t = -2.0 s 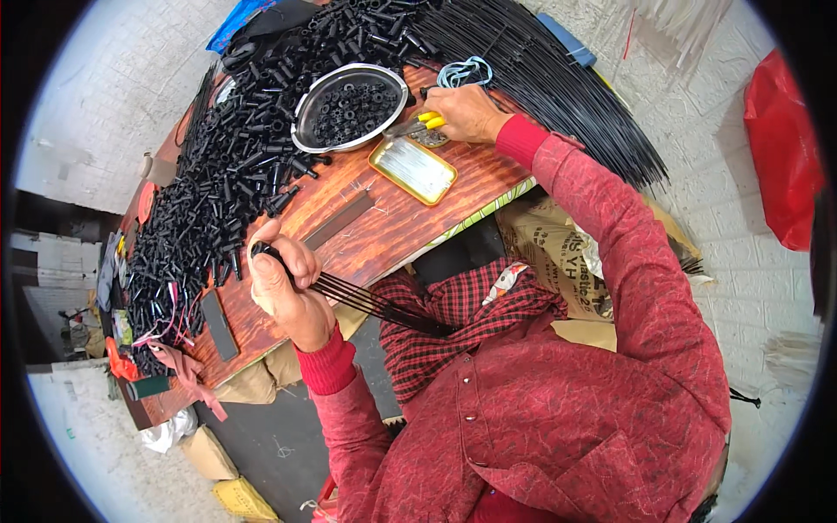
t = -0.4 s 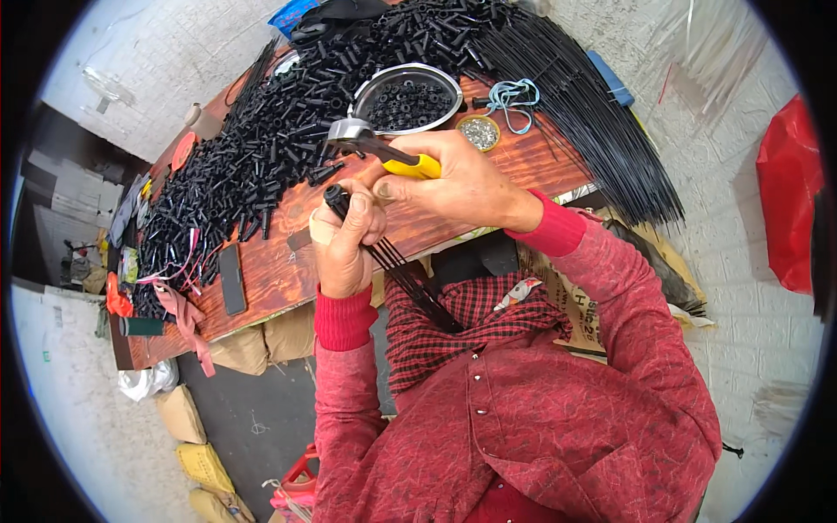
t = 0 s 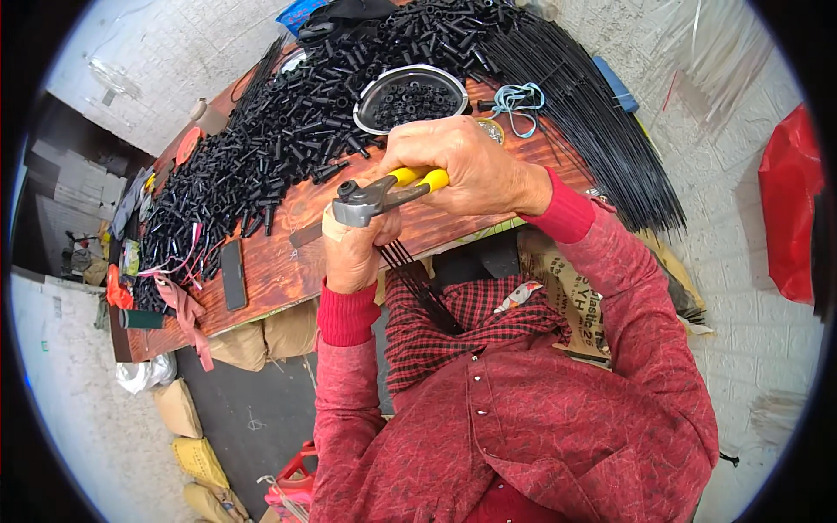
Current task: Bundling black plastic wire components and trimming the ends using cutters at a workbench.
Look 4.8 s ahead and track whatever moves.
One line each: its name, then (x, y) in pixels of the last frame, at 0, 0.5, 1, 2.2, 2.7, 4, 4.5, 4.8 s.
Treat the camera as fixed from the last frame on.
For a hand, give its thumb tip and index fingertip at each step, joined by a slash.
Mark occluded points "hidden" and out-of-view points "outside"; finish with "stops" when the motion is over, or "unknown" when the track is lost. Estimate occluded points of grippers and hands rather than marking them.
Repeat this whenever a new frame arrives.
yellow-handled cutters: (399, 188) (406, 138) (410, 139) (406, 136) (442, 178) (439, 167) (435, 171) (427, 176)
left hand: (374, 200)/(386, 196) (353, 185)/(373, 153) (361, 187)/(381, 155) (360, 186)/(378, 144) (367, 180)/(391, 162) (368, 186)/(393, 169) (371, 183)/(386, 160) (339, 175)/(367, 146)
right hand: (397, 193)/(388, 172) (379, 170)/(383, 188) (384, 168)/(364, 172) (382, 159)/(375, 167) (433, 195)/(467, 197) (445, 188)/(466, 189) (440, 200)/(476, 206) (430, 199)/(451, 196)

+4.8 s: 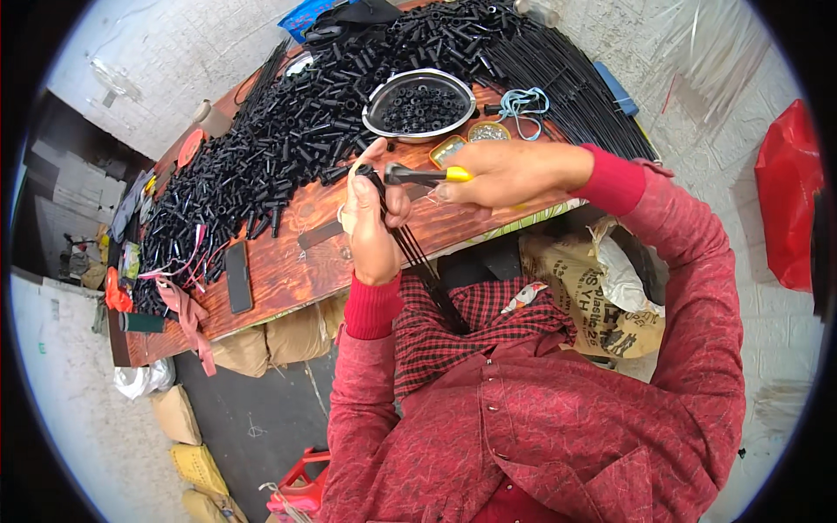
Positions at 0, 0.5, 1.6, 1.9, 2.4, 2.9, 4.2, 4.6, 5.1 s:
yellow-handled cutters: (442, 175) (446, 163) (482, 207) (501, 220) (549, 217) (542, 162) (551, 171) stops
black wire rib bundle with end cap: (415, 254) (418, 255) (387, 324) (347, 421) (370, 318) (372, 305) (376, 300) hidden hidden
light blue cord: (523, 109) (523, 109) (523, 109) (523, 109) (523, 109) (523, 109) (511, 49) (614, 29) (595, 285)
left hand: (357, 172)/(383, 145) (364, 179)/(400, 165) (380, 322)/(391, 322) (346, 420)/(339, 416) (349, 324)/(339, 324) (370, 331)/(371, 327) (387, 340)/(383, 333) (386, 334)/(384, 327) (383, 330)/(381, 325)
right hand: (445, 197)/(464, 196) (455, 184)/(478, 179) (478, 218)/(501, 229) (496, 230)/(511, 240) (532, 226)/(544, 241) (537, 173)/(557, 163) (522, 33)/(521, 35) (634, 4)/(623, 2) (599, 192)/(597, 187)

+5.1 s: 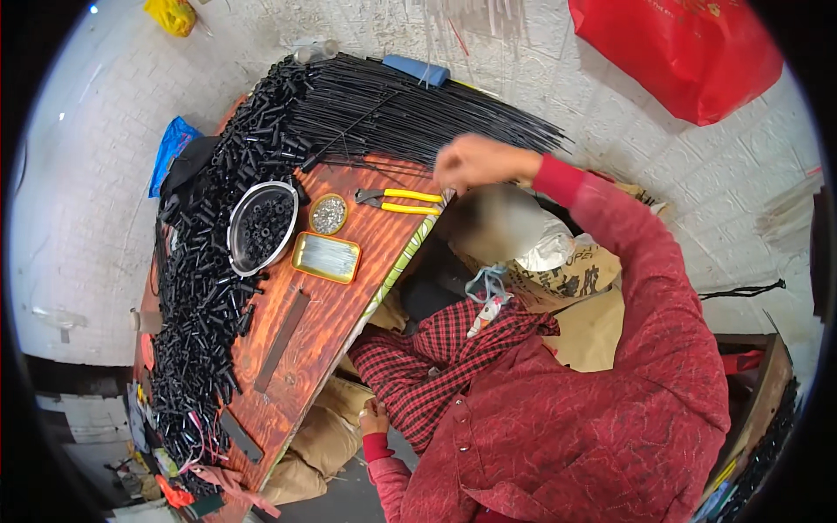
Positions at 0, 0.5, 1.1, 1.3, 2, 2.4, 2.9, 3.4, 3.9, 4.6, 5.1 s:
black wire rib bundle with end cap: hidden hidden (351, 387) (353, 387) (355, 389) (349, 397) (341, 420) hidden hidden hidden hidden
loose bunch of black wire ribs: hidden hidden hidden hidden (340, 50) (155, 270) (237, 378) (335, 382) (346, 402) (305, 339) (319, 382)
left hand: (380, 403)/(376, 400) (383, 405)/(378, 401) (372, 413)/(367, 407) (373, 418)/(367, 412) (378, 416)/(372, 411) (382, 412)/(374, 408) (351, 449)/(348, 438) (413, 463)/(420, 444) (361, 412)/(361, 396) (309, 449)/(305, 438) (301, 493)/(300, 482)
right hand: (447, 185)/(446, 179) (404, 129)/(408, 127) (396, 129)/(403, 125) (398, 136)/(400, 133) (329, 53)/(338, 59) (157, 224)/(167, 241) (290, 366)/(296, 359) (399, 348)/(393, 339) (405, 391)/(402, 393) (391, 360)/(390, 352) (397, 413)/(407, 421)

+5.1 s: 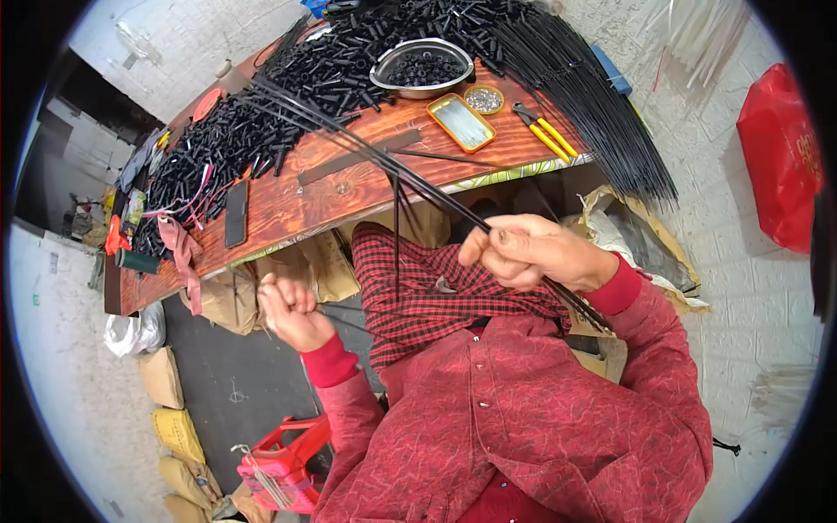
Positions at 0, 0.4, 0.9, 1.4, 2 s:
loose bunch of black wire ribs: (412, 179) (403, 194) (435, 190) (443, 243) (439, 231)
left hand: (261, 285)/(270, 275) (332, 242)/(345, 238) (385, 203)/(404, 197) (431, 229)/(444, 232) (434, 225)/(437, 227)
right hand: (490, 233)/(465, 264) (452, 242)/(441, 252) (483, 241)/(468, 255) (464, 258)/(467, 263) (464, 254)/(473, 263)

